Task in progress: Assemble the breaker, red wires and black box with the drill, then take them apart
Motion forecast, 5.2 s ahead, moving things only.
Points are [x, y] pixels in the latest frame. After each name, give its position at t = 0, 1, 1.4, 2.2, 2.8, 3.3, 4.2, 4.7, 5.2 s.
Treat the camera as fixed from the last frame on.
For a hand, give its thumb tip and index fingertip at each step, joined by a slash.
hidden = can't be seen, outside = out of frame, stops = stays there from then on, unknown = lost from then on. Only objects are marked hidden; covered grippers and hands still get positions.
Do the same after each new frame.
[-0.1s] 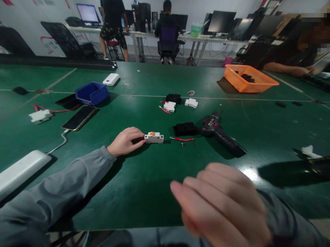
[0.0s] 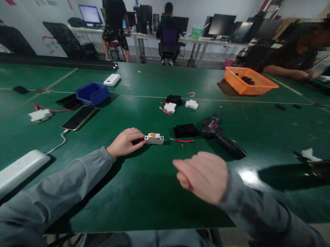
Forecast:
red wire with ring terminal: [183, 141] [178, 147] [178, 147] [175, 144] [175, 144] [174, 145] [175, 142] stops
right hand: [178, 175]/[169, 167] [181, 148]/[181, 148] [182, 152]/[186, 154] [182, 148]/[180, 146] [182, 146]/[179, 145] [181, 147]/[179, 146] [182, 145]/[179, 142] [179, 144]/[176, 142] [179, 144]/[174, 140]

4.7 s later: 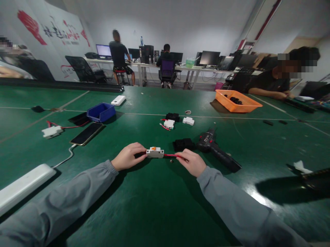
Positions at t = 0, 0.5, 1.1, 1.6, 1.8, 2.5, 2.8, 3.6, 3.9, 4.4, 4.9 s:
black cordless drill: [212, 146] [212, 146] [212, 146] [212, 146] [212, 146] [209, 142] [210, 143] [211, 160] [207, 164] [206, 163] [205, 157]
right hand: [178, 157]/[175, 155] [178, 157]/[174, 154] [179, 156]/[173, 153] [177, 159]/[174, 151] [199, 145]/[197, 141] [209, 151]/[214, 146] [210, 150]/[214, 149] [223, 171]/[201, 169] [220, 178]/[200, 176] [219, 174]/[200, 177] [218, 166]/[201, 173]

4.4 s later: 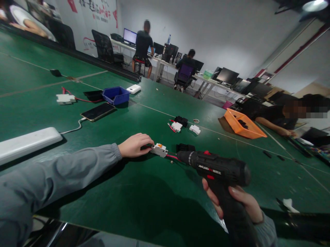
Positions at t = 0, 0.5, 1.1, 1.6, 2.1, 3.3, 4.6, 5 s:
black cordless drill: [219, 174] [218, 169] [218, 167] [227, 155] [220, 159] [222, 163] stops
right hand: [228, 187]/[205, 185] [227, 180]/[206, 181] [227, 178]/[205, 180] [221, 157]/[222, 158] [214, 162]/[220, 165] unknown

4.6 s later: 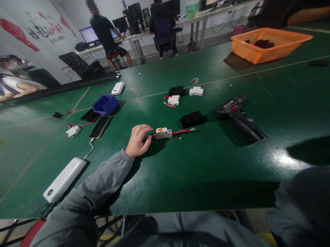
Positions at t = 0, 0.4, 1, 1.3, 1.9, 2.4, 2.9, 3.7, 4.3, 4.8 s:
white breaker with orange switch: [163, 133] [163, 133] [166, 133] [172, 131] [165, 133] [159, 134] [159, 134] [159, 134] hidden hidden
red wire with ring terminal: [149, 136] [149, 135] [140, 137] [134, 138] [134, 138] [134, 138] [134, 138] [134, 138] [138, 136] [134, 137]
left hand: [150, 137]/[153, 130] [150, 137]/[153, 130] [160, 140]/[168, 134] [171, 137]/[177, 133] [171, 138]/[174, 133] [137, 130]/[136, 122] [141, 132]/[145, 126] [149, 137]/[151, 129] [169, 137]/[173, 133] [167, 137]/[168, 134]

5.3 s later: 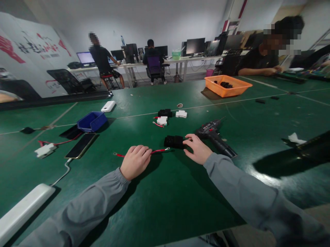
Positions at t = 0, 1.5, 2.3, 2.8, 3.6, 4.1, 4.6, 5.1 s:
black plastic box: [176, 142] [177, 143] [182, 143] [179, 145] [175, 149] stops
right hand: [186, 149]/[183, 145] [182, 153]/[185, 146] [191, 135]/[194, 144] unknown

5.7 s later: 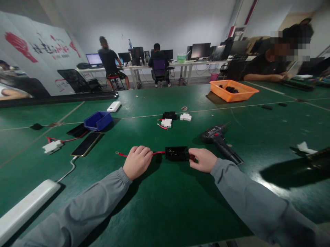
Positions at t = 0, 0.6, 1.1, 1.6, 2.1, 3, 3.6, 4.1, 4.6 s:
right hand: [191, 160]/[194, 160] [191, 160]/[194, 159] [191, 156]/[191, 153] [193, 149]/[193, 148] [195, 147]/[193, 147] [194, 147]/[193, 147] [196, 147]/[195, 147] [197, 148]/[193, 145] [194, 149]/[193, 146]

